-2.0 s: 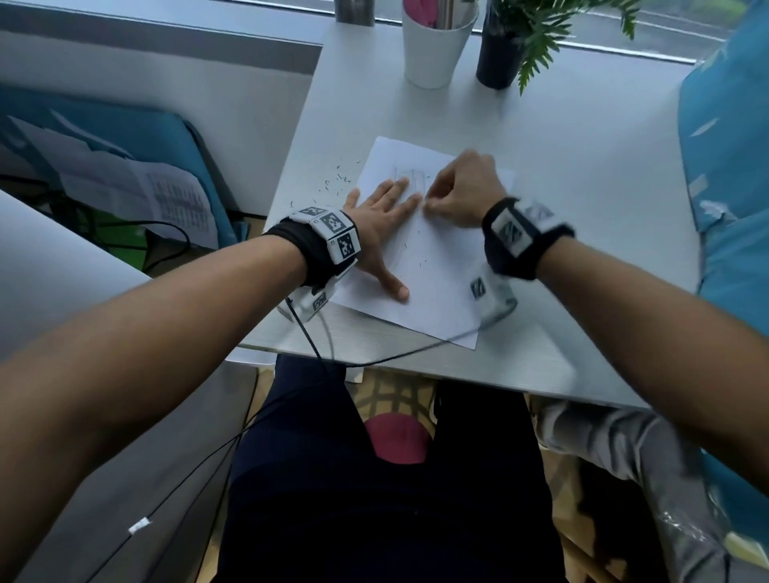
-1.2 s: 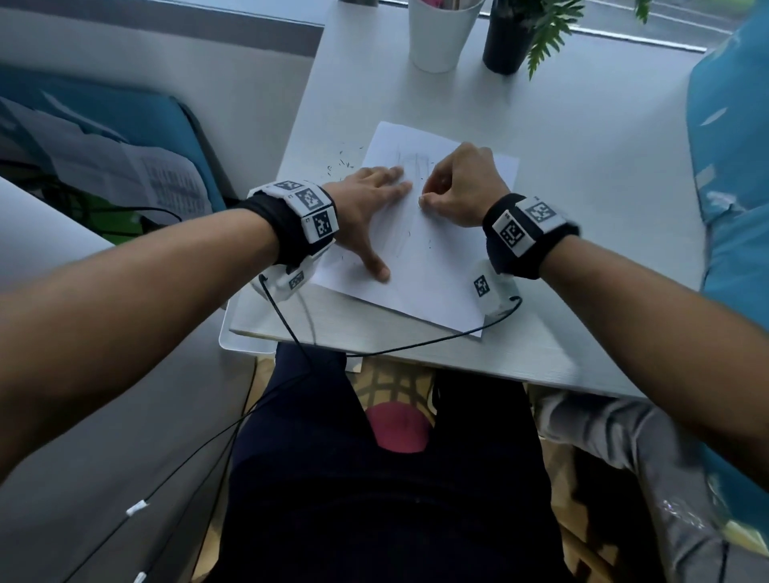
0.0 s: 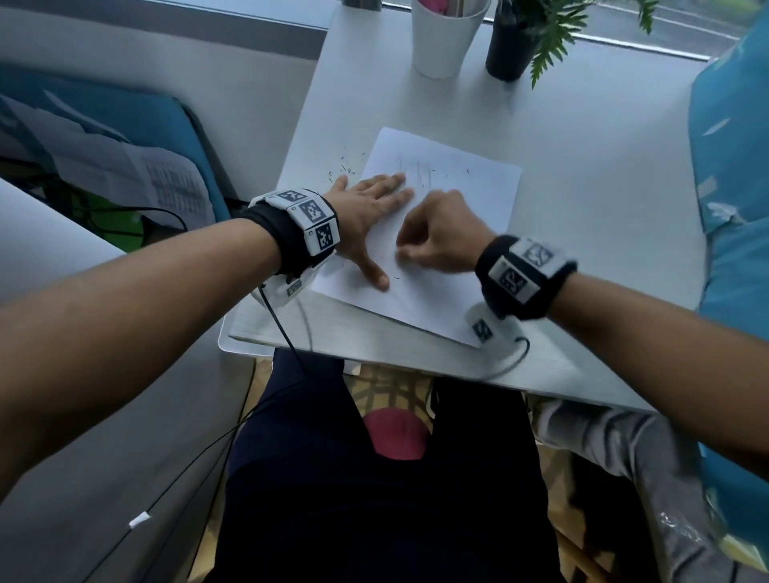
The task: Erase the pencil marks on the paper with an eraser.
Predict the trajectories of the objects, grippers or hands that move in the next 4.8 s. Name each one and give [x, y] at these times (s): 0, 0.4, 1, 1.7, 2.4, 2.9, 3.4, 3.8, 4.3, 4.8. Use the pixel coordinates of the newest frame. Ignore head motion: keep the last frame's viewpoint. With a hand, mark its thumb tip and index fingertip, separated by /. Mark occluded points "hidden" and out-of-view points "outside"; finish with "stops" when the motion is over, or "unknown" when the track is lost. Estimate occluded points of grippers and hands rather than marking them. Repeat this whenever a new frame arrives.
small white eraser: [400, 251] [396, 260] [406, 216] [396, 252] [396, 233] [384, 259] [379, 259] [382, 266] [391, 235] [394, 201]
left hand: [387, 287]/[408, 185] [388, 288]/[408, 186] [389, 288]/[408, 186] [388, 288]/[400, 180] [391, 285]/[399, 177] [390, 285]/[393, 172] [389, 289]/[393, 173] [388, 292]/[394, 173] [386, 291]/[395, 175] [368, 274]/[386, 164]
right hand: [409, 248]/[408, 248] [405, 258]/[405, 258] [408, 218]/[409, 217] [402, 251]/[404, 250] [403, 229]/[402, 230] [394, 252]/[391, 253] [389, 256]/[389, 258] [388, 267]/[386, 266] [395, 236]/[393, 234] [396, 201]/[396, 199]

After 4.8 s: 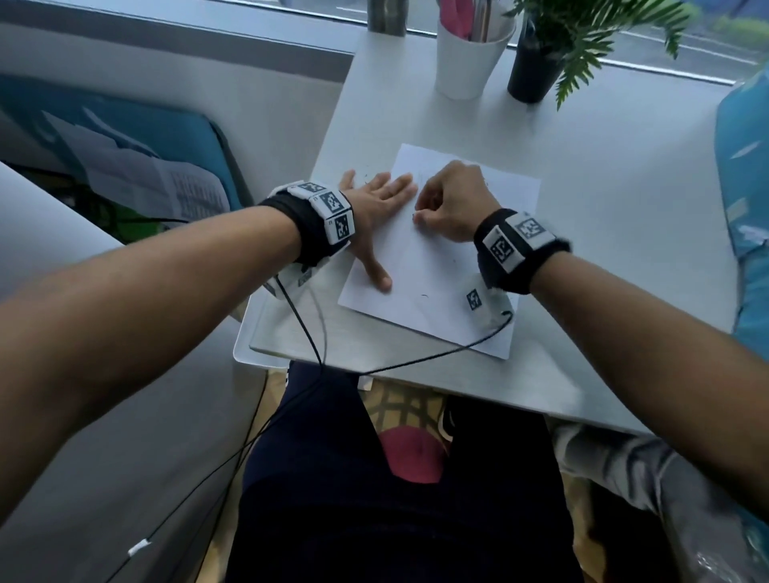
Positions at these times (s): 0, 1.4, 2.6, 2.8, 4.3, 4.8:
small white eraser: [417, 218] [404, 239] [505, 238] [503, 239] [496, 253] [495, 256]
left hand: [390, 289]/[410, 182] [391, 291]/[411, 179] [457, 350]/[484, 290] [426, 340]/[440, 278] [461, 314]/[464, 246] [463, 255]/[459, 192]
right hand: [419, 218]/[419, 216] [410, 234]/[408, 234] [489, 252]/[492, 250] [491, 253]/[491, 252] [488, 258]/[488, 253] [490, 261]/[490, 258]

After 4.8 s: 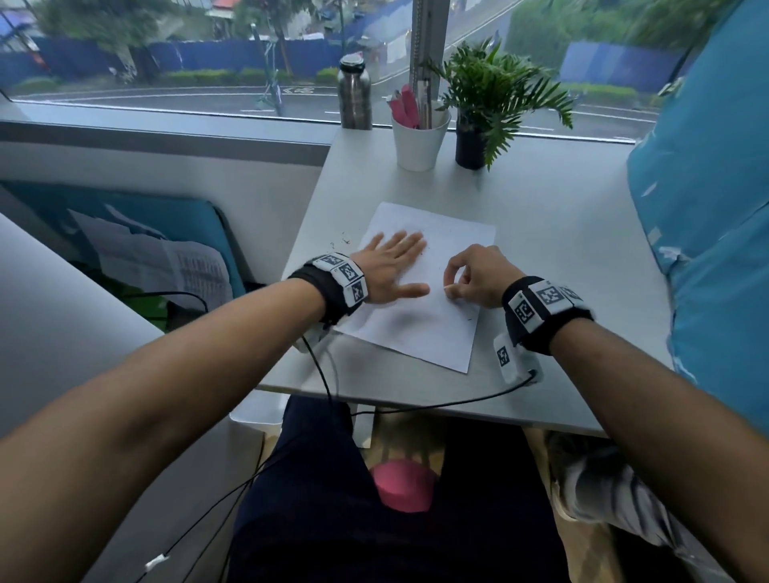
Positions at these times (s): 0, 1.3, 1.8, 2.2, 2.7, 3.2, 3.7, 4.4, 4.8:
small white eraser: [453, 287] [469, 261] [440, 235] [390, 211] [391, 228] [390, 216] [387, 245] [388, 219] [390, 226]
left hand: [425, 288]/[418, 240] [417, 264]/[408, 224] [389, 277]/[384, 210] stops
right hand: [450, 292]/[449, 290] [464, 266]/[467, 264] [440, 242]/[441, 239] [388, 212]/[392, 210] [390, 229]/[392, 225] [391, 217]/[394, 217] [391, 242]/[391, 243] [390, 222]/[392, 222] [391, 227]/[393, 225]

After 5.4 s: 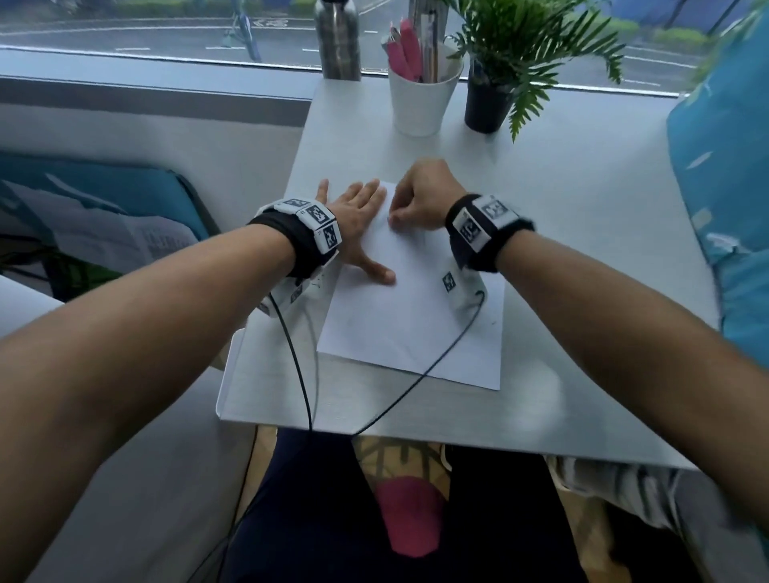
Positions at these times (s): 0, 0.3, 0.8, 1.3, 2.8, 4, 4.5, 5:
small white eraser: [392, 219] [395, 248] [394, 211] [395, 223] [395, 202] [448, 236] [454, 240] [455, 240]
left hand: [397, 280]/[381, 186] [394, 282]/[379, 184] [393, 290]/[388, 186] [392, 298]/[392, 190] [394, 300]/[389, 189] [395, 297]/[388, 188] [441, 315]/[439, 244] [437, 289]/[406, 197]
right hand: [395, 222]/[396, 218] [400, 246]/[398, 243] [395, 215]/[398, 210] [397, 226]/[399, 224] [398, 208]/[399, 207] [446, 239]/[447, 237] [452, 243]/[455, 241] [453, 246]/[455, 241]

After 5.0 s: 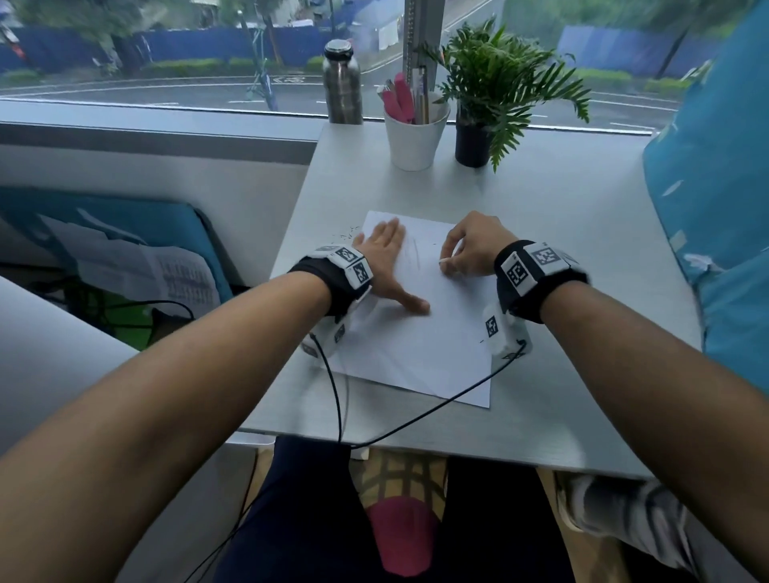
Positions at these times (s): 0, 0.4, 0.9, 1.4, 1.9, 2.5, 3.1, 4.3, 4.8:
small white eraser: [445, 262] [405, 229] [405, 229] [405, 228] [402, 228] [401, 240] [410, 269] [416, 234] [415, 236]
right hand: [443, 268]/[445, 264] [404, 228]/[403, 228] [405, 230]/[408, 228] [407, 228]/[406, 227] [405, 227]/[406, 226] [406, 241]/[405, 241] [416, 266]/[411, 266] [417, 237]/[418, 236] [417, 237]/[419, 235]

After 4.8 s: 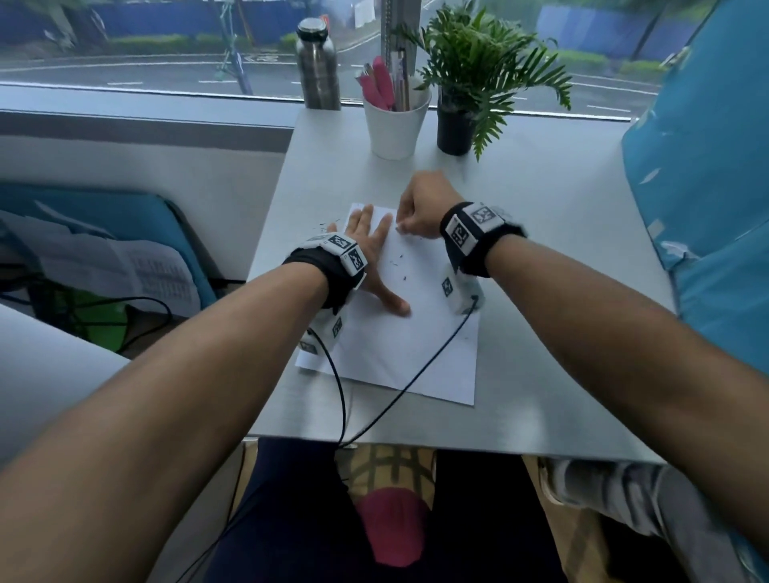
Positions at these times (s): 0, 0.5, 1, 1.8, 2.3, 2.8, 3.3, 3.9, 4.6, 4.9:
white sheet of paper: [402, 299] [402, 299] [402, 299] [402, 299] [413, 304] [462, 293] [448, 278] stops
small white eraser: [399, 227] [399, 231] [445, 278] [448, 280] [432, 272] [432, 285] [393, 258] [381, 262] [380, 288] [396, 269]
left hand: [410, 311]/[386, 210] [410, 312]/[386, 211] [410, 302]/[386, 215] [431, 362]/[438, 302] [388, 290]/[366, 235] [385, 303]/[386, 265] [386, 326]/[384, 253] [378, 326]/[387, 227] [379, 329]/[385, 227] [381, 331]/[397, 234]
right hand: [401, 229]/[403, 226] [399, 236]/[402, 233] [446, 274]/[444, 273] [447, 280]/[446, 278] [437, 273]/[437, 265] [432, 283]/[433, 279] [394, 258]/[392, 253] [383, 260]/[380, 258] [384, 283]/[384, 283] [394, 272]/[393, 269]

